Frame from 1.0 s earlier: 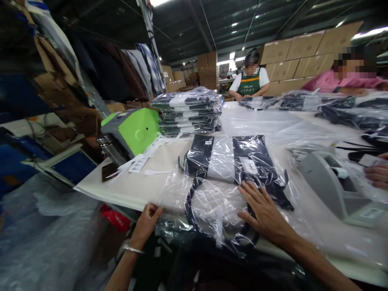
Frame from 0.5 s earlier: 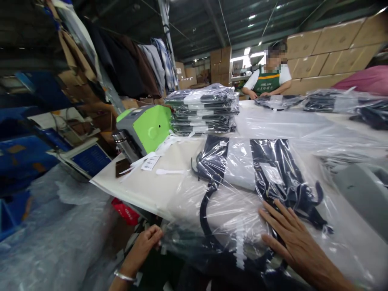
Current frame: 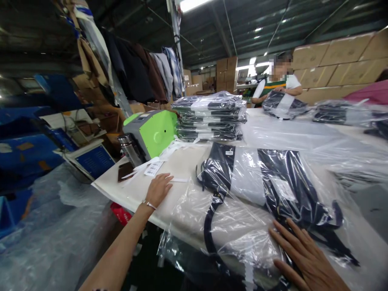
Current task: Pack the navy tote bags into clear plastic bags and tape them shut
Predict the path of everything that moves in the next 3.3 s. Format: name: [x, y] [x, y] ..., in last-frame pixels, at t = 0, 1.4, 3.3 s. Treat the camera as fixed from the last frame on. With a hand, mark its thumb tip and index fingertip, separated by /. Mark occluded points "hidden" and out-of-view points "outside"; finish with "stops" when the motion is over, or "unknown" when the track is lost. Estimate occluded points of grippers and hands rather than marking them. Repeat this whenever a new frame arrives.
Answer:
navy tote bag in clear plastic bag: [252, 198] [249, 192] [238, 193]
left hand: [170, 185]/[173, 180] [214, 175]/[210, 184] [306, 202]/[281, 197]
right hand: [275, 263]/[270, 231] [260, 202]/[268, 188] unknown

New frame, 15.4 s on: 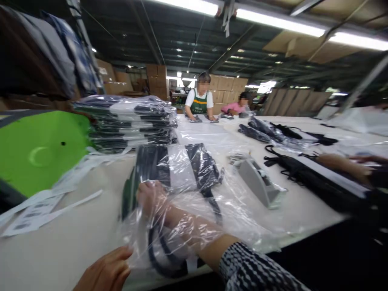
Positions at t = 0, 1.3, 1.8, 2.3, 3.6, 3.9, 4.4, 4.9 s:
left hand: [127, 275]/[129, 266] outside outside unknown

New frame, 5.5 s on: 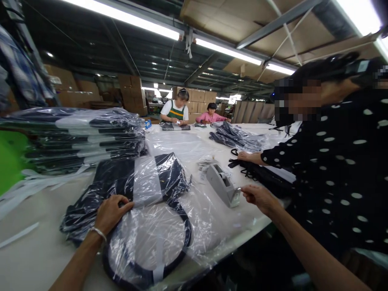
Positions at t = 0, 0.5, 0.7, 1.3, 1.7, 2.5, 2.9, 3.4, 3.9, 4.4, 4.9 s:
navy tote bag in clear plastic bag: [145, 204] [143, 203] [142, 207] [139, 202] [141, 201] [143, 204] [142, 212] [142, 211] [148, 209] [139, 203] [143, 205]
piece of clear tape: [238, 191] [221, 204] [154, 202] [137, 203] hidden hidden hidden hidden hidden hidden hidden
left hand: [133, 203]/[127, 206] [131, 204]/[128, 204] [132, 204]/[128, 204] [133, 204]/[129, 204] [133, 204]/[128, 204] [76, 214]/[57, 212] [86, 209]/[83, 196] [105, 184]/[101, 181] [117, 178]/[114, 176] [52, 268]/[48, 247] outside
right hand: [240, 188]/[242, 191] [220, 203]/[222, 205] [157, 205]/[156, 194] [139, 203]/[143, 198] [148, 193]/[156, 181] [177, 171]/[184, 166] [188, 200]/[194, 202] [173, 228]/[178, 235] [163, 243]/[167, 248] [143, 260]/[148, 262] [123, 244]/[117, 229]

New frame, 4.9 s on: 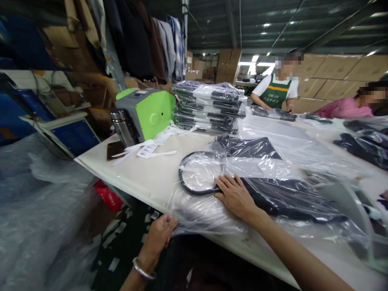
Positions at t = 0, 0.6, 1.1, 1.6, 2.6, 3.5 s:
left hand: [179, 218]/[176, 227] [168, 216]/[163, 230] [199, 197]/[213, 186] [198, 184]/[197, 181] [220, 171]/[218, 175] [226, 172]/[224, 176]
right hand: [217, 194]/[214, 181] [187, 231]/[181, 222] [190, 229]/[183, 226] unknown

